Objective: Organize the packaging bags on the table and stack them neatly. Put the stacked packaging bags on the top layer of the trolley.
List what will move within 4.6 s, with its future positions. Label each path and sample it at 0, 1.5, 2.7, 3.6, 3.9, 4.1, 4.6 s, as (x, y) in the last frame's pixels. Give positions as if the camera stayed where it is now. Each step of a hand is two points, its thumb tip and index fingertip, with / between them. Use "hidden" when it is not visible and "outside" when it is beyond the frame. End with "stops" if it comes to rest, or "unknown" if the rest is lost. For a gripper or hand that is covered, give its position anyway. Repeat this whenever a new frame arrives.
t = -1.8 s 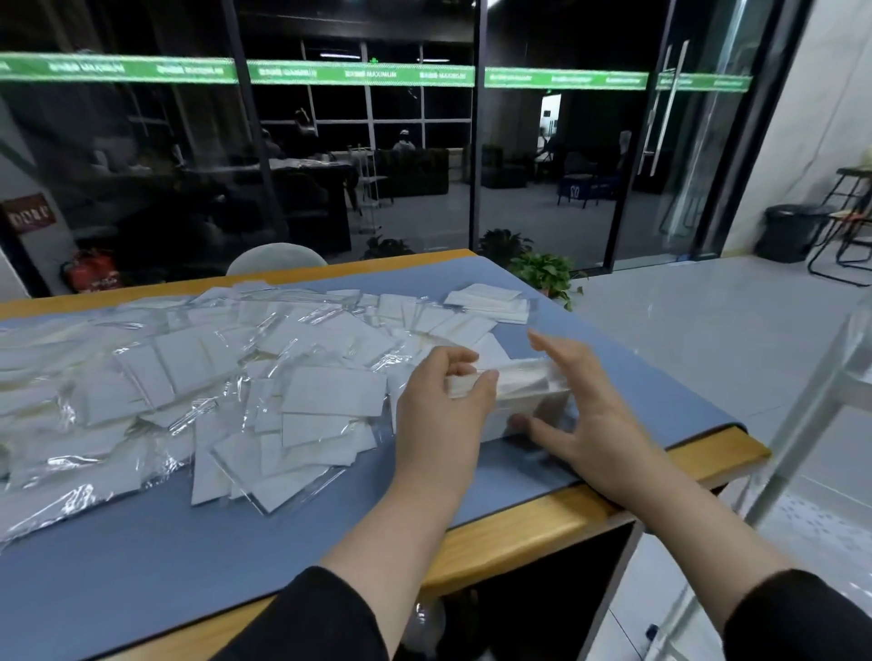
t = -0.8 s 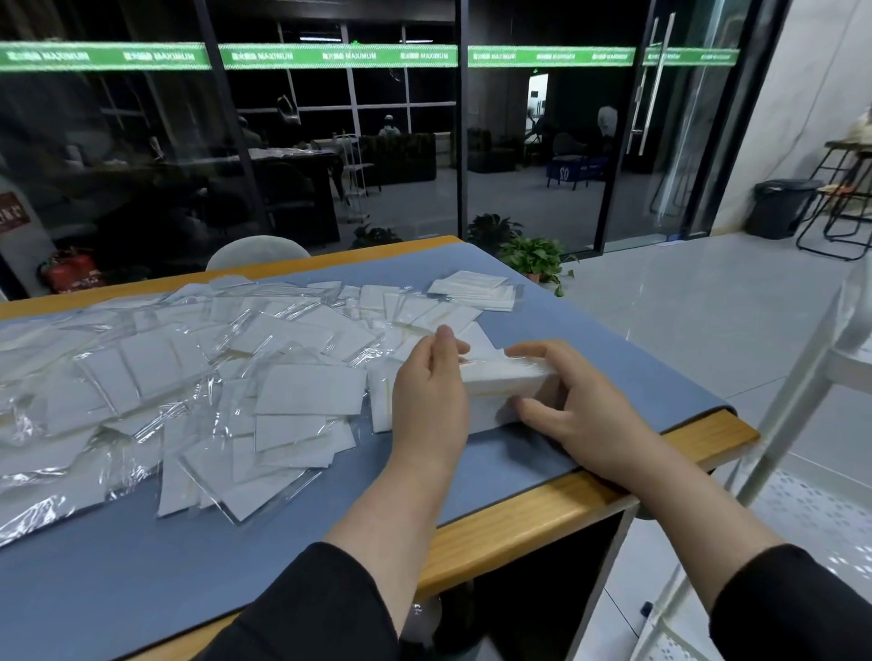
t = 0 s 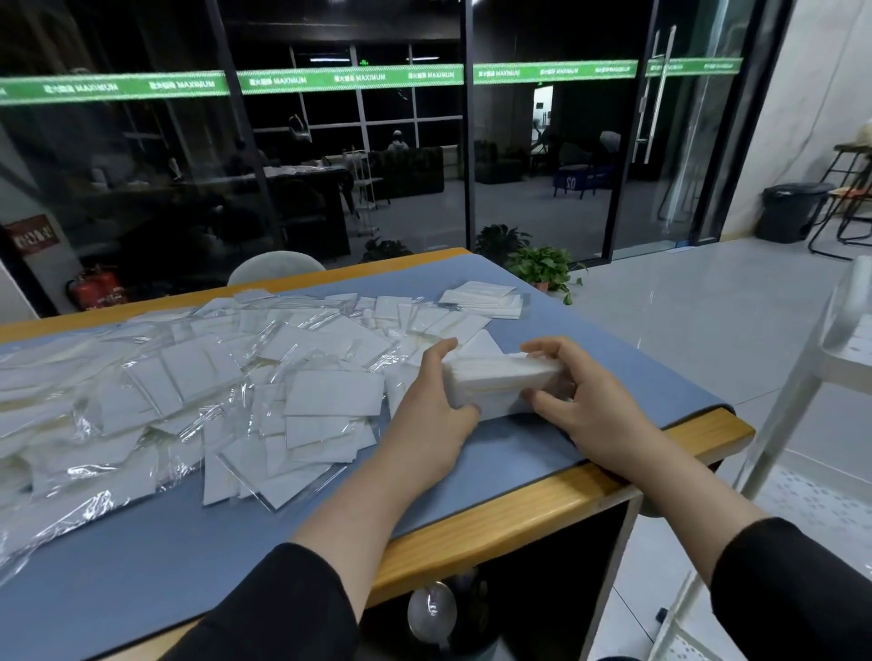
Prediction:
stack of white packaging bags: (501, 383) outside outside outside outside outside outside
white three-tier trolley: (804, 457) outside outside stops
left hand: (475, 402)/(460, 331) (817, 458)/(789, 428) outside outside outside outside outside
right hand: (527, 393)/(523, 355) outside outside outside outside outside outside

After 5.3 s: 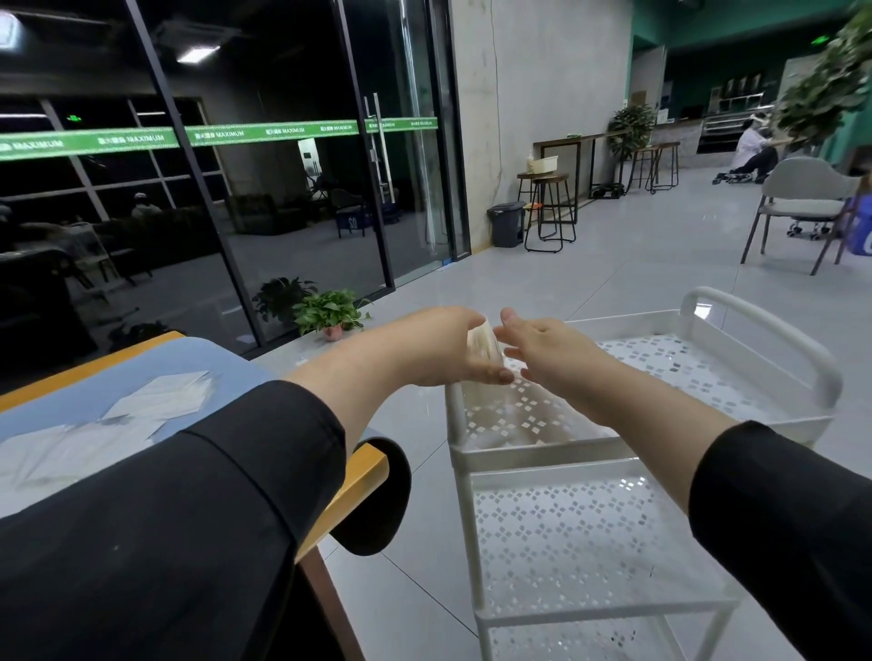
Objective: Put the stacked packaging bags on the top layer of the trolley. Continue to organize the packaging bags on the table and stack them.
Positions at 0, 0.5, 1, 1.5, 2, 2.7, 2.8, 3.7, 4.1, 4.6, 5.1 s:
stack of white packaging bags: (482, 352) (476, 357) (483, 359) (477, 358) (485, 360) (487, 371) (489, 376) hidden hidden hidden hidden
left hand: (514, 377)/(484, 316) (438, 308)/(441, 327) (464, 320)/(468, 331) (491, 342)/(464, 310) (503, 375)/(476, 328) (514, 373)/(491, 306) (520, 351)/(491, 302) outside outside outside outside
right hand: (501, 304)/(480, 340) (492, 315)/(503, 345) (490, 319)/(491, 364) (495, 323)/(496, 358) (499, 321)/(505, 360) (510, 310)/(513, 352) (513, 308)/(513, 350) outside outside (128, 431)/(170, 372) (156, 403)/(167, 388)

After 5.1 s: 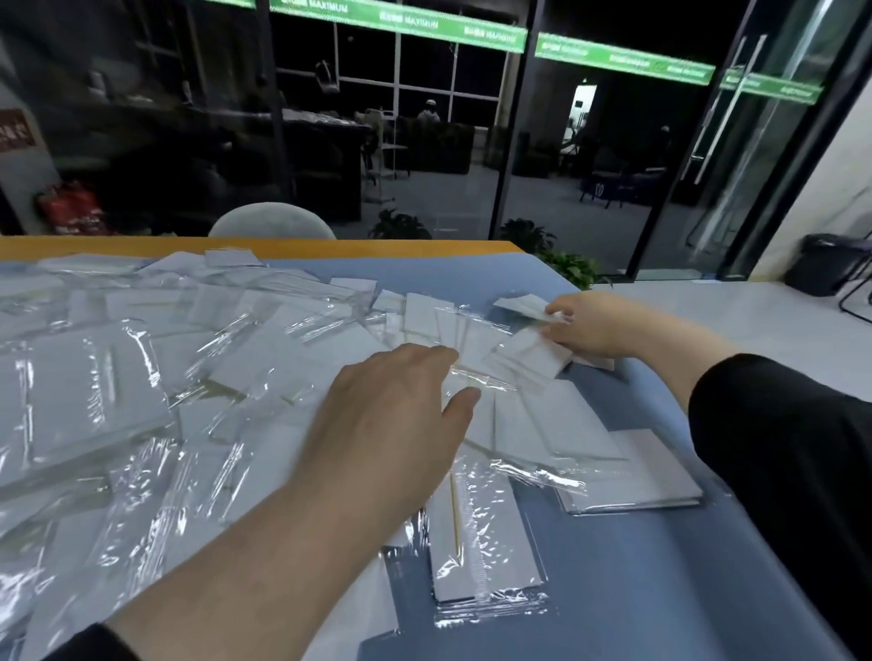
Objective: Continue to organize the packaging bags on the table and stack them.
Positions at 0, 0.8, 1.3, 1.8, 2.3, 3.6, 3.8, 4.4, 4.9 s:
bunch of white packaging bags: hidden (404, 287) (441, 312) (389, 284) (421, 302) (443, 326) (441, 324) (439, 326) (413, 310)
clear bag with white insert: (531, 354) (529, 350) (527, 347) (524, 243) hidden hidden hidden hidden hidden
few clear bags with white inserts: hidden hidden hidden hidden (566, 341) (555, 331) (554, 327) (563, 337) (557, 293)
left hand: (472, 372)/(457, 334) (415, 293)/(399, 346) (430, 332)/(440, 334) (390, 300)/(394, 304) (424, 322)/(418, 322) (445, 340)/(443, 343) (445, 339)/(442, 341) (443, 339)/(440, 341) (417, 321)/(412, 332)
right hand: (547, 326)/(548, 312) (470, 325)/(475, 338) (565, 357)/(544, 345) (548, 267)/(535, 267) (563, 313)/(569, 296) (574, 338)/(578, 316) (590, 333)/(574, 317) (560, 347)/(594, 344) (563, 311)/(571, 300)

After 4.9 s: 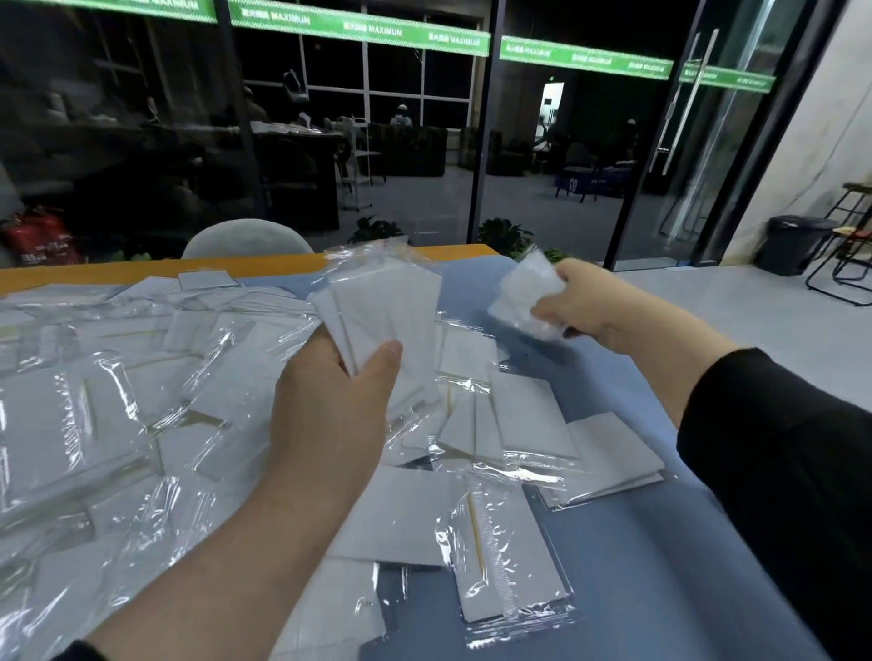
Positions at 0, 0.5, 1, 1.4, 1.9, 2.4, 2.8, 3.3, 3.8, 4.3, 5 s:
bunch of white packaging bags: (384, 324) (358, 319) (315, 316) (298, 316) (246, 290) (273, 291) (304, 284) (329, 394) (334, 312) (365, 328) (290, 327)
clear bag with white insert: (467, 352) (449, 348) (434, 345) (423, 342) (402, 299) hidden hidden hidden hidden hidden hidden
clear bag with white insert: hidden hidden hidden hidden hidden hidden hidden hidden hidden (483, 432) (488, 282)
left hand: (388, 335)/(385, 346) (377, 311)/(369, 311) (321, 357)/(311, 335) (316, 348)/(304, 328) (280, 318)/(260, 304) (312, 297)/(312, 292) (134, 255)/(147, 243) (263, 315)/(272, 334) (337, 322)/(347, 311) (368, 369)/(350, 358) (334, 342)/(319, 325)
right hand: (535, 312)/(542, 301) (403, 358)/(392, 364) (422, 396)/(441, 327) (460, 358)/(452, 328) (428, 298)/(424, 295) (343, 311)/(328, 302) (352, 323)/(346, 282) (337, 411)/(332, 350) (369, 358)/(368, 317) (437, 495)/(492, 420) (494, 309)/(507, 293)

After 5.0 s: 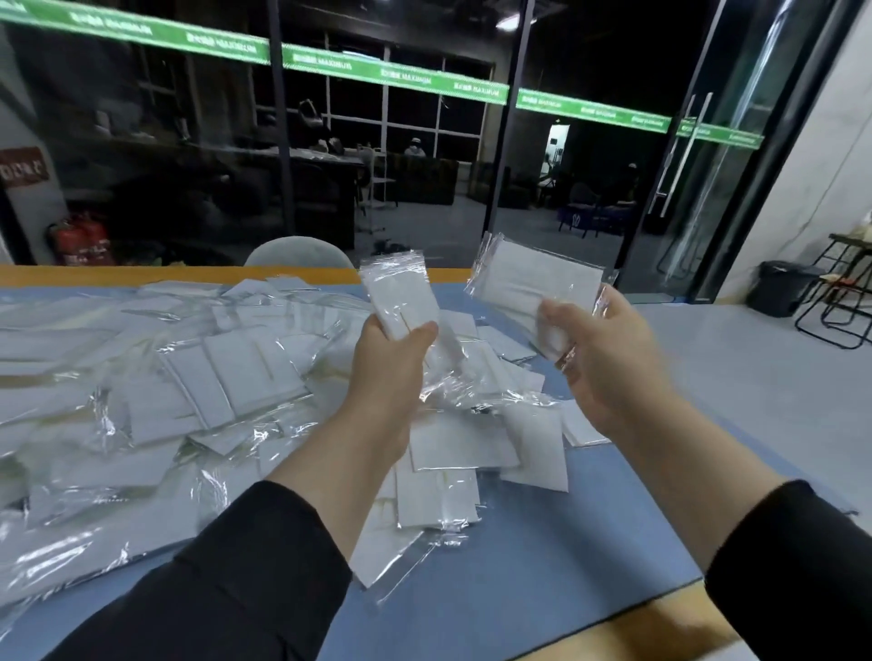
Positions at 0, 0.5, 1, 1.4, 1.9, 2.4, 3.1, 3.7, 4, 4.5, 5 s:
bunch of white packaging bags: (409, 311) (410, 294) (559, 398) (558, 458) (584, 425) (499, 377) (485, 351) (518, 397) (514, 402) (486, 347) (121, 247)
few clear bags with white inserts: (583, 423) (583, 423) (583, 423) (583, 423) (591, 421) (598, 420) (590, 367) hidden hidden hidden hidden
left hand: (440, 321)/(423, 312) (440, 300)/(461, 317) (534, 300)/(534, 347) (523, 394)/(528, 407) (545, 442)/(568, 402) (473, 394)/(477, 366) (463, 379)/(459, 339) (528, 413)/(511, 382) (505, 433)/(505, 376) (477, 358)/(454, 324) (121, 239)/(55, 228)
right hand: (543, 306)/(551, 296) (465, 307)/(472, 290) (587, 405)/(588, 359) (576, 475)/(580, 411) (607, 432)/(609, 395) (602, 441)/(578, 400) (610, 372)/(615, 376) (518, 430)/(538, 338) (519, 418)/(519, 362) (506, 357)/(515, 280) (292, 349)/(318, 314)

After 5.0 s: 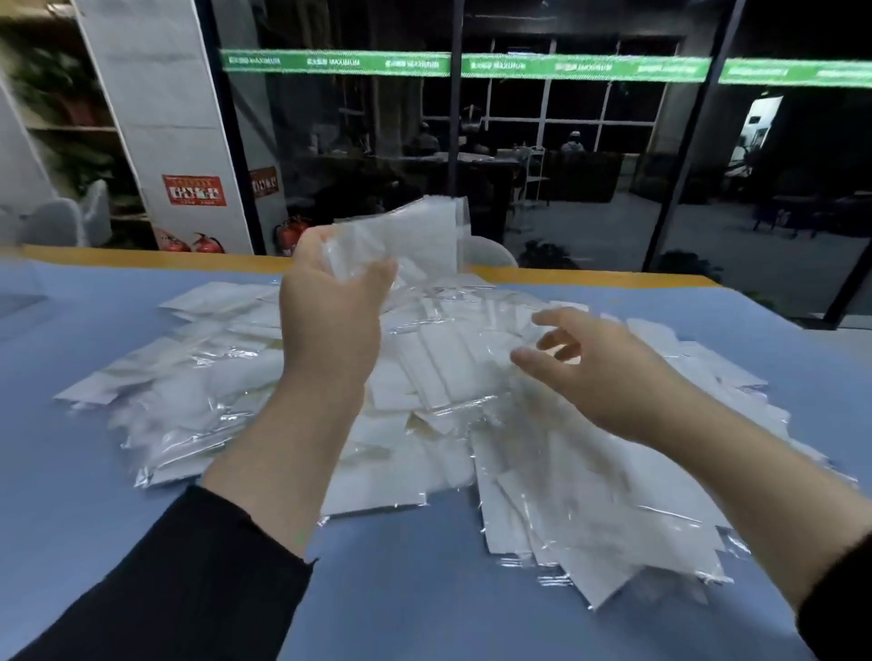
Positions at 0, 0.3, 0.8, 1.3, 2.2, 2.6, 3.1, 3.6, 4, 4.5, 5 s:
bunch of white packaging bags: (402, 245) (361, 258) (364, 253) (378, 256) (533, 373) (545, 389) (540, 389) (531, 385) (533, 384) (538, 391) (543, 393)
few clear bags with white inserts: (443, 365) (443, 365) (438, 340) (570, 270) hidden hidden hidden hidden hidden hidden hidden
left hand: (399, 239)/(366, 229) (359, 258)/(329, 247) (360, 258)/(329, 242) (369, 252)/(322, 233) (523, 367)/(503, 322) (539, 384)/(521, 319) (520, 309)/(512, 318) (541, 328)/(519, 362) (487, 310)/(503, 331) (480, 329)/(509, 332) (519, 328)/(531, 334)
right hand: (513, 347)/(529, 315) (399, 442)/(428, 327) (447, 347)/(453, 378) (578, 273)/(574, 270) (634, 304)/(623, 308) (573, 349)/(576, 356) (538, 403)/(558, 370) (526, 413)/(533, 379) (543, 398)/(542, 357) (545, 416)/(550, 352) (552, 411)/(542, 361)

